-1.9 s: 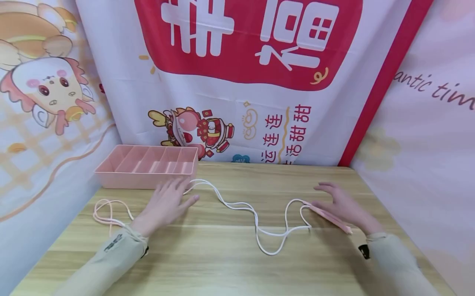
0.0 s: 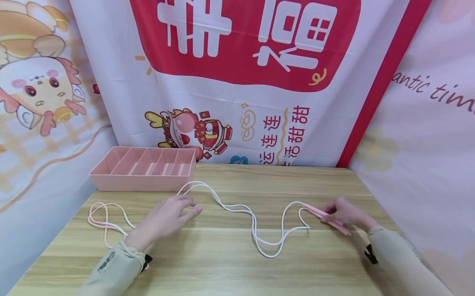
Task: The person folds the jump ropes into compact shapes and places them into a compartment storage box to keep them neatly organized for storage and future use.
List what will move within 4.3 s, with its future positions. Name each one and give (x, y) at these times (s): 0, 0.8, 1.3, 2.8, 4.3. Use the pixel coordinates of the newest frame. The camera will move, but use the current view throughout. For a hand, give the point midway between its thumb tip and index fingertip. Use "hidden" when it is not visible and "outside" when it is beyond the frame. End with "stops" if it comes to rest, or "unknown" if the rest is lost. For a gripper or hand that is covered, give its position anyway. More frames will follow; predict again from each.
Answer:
white jump rope with pink handles: (251, 213) (250, 213) (248, 216) (250, 196) (262, 177)
left hand: (197, 206) (211, 200) (244, 187) (250, 184) (256, 185)
right hand: (317, 218) (304, 200) (285, 199) (279, 197) (286, 177)

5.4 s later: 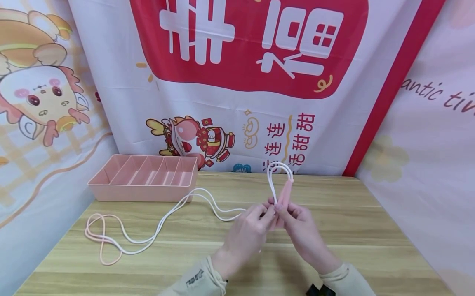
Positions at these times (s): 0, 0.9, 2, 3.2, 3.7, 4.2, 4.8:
white jump rope with pink handles: (278, 200) (280, 206) (284, 202) (284, 205) (263, 217) (259, 220) (269, 215)
left hand: (270, 211) (263, 215) (274, 218) (251, 224) (244, 217) (245, 213) (238, 225)
right hand: (268, 202) (280, 204) (277, 205) (285, 210) (270, 231) (263, 231) (275, 226)

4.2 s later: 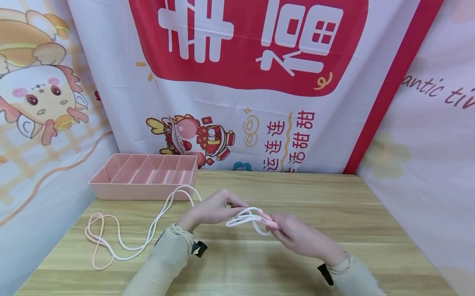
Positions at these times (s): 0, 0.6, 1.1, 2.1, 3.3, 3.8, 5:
white jump rope with pink handles: (258, 218) (268, 213) (262, 232) (268, 223) (276, 222) (279, 215) (280, 201)
left hand: (244, 211) (238, 223) (245, 218) (263, 220) (269, 221) (274, 216) (272, 209)
right hand: (262, 229) (275, 224) (272, 240) (270, 233) (270, 227) (269, 220) (272, 201)

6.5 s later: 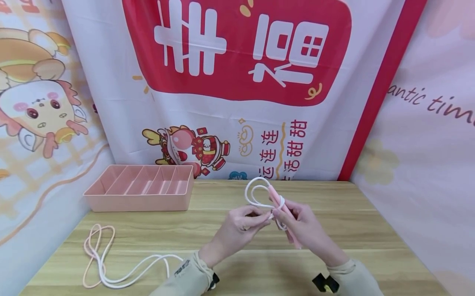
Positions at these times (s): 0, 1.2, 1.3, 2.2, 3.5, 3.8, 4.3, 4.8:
white jump rope with pink handles: (279, 203) (273, 218) (273, 219) (271, 226) (285, 197) (286, 196) stops
left hand: (267, 219) (246, 207) (247, 208) (268, 213) (273, 199) (272, 202) (274, 205) (268, 207)
right hand: (267, 207) (269, 231) (269, 231) (265, 236) (276, 203) (276, 200) stops

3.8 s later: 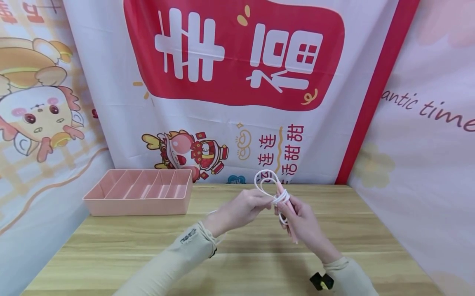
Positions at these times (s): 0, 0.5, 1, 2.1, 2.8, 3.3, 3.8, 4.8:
white jump rope with pink handles: (282, 198) (282, 201) (284, 201) (277, 209) (271, 219) (268, 225) (271, 222) (277, 207)
left hand: (269, 204) (270, 207) (265, 210) (245, 206) (253, 197) (259, 204) (265, 210) (267, 216)
right hand: (272, 203) (270, 205) (271, 201) (265, 213) (266, 230) (264, 235) (264, 231) (266, 211)

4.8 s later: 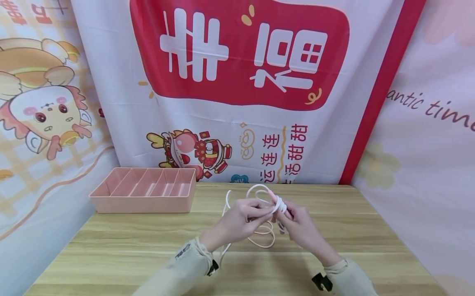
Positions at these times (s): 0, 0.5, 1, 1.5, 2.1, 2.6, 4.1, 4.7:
left hand: (270, 214) (267, 217) (265, 224) (265, 220) (263, 222) (265, 223) (257, 223) (247, 217)

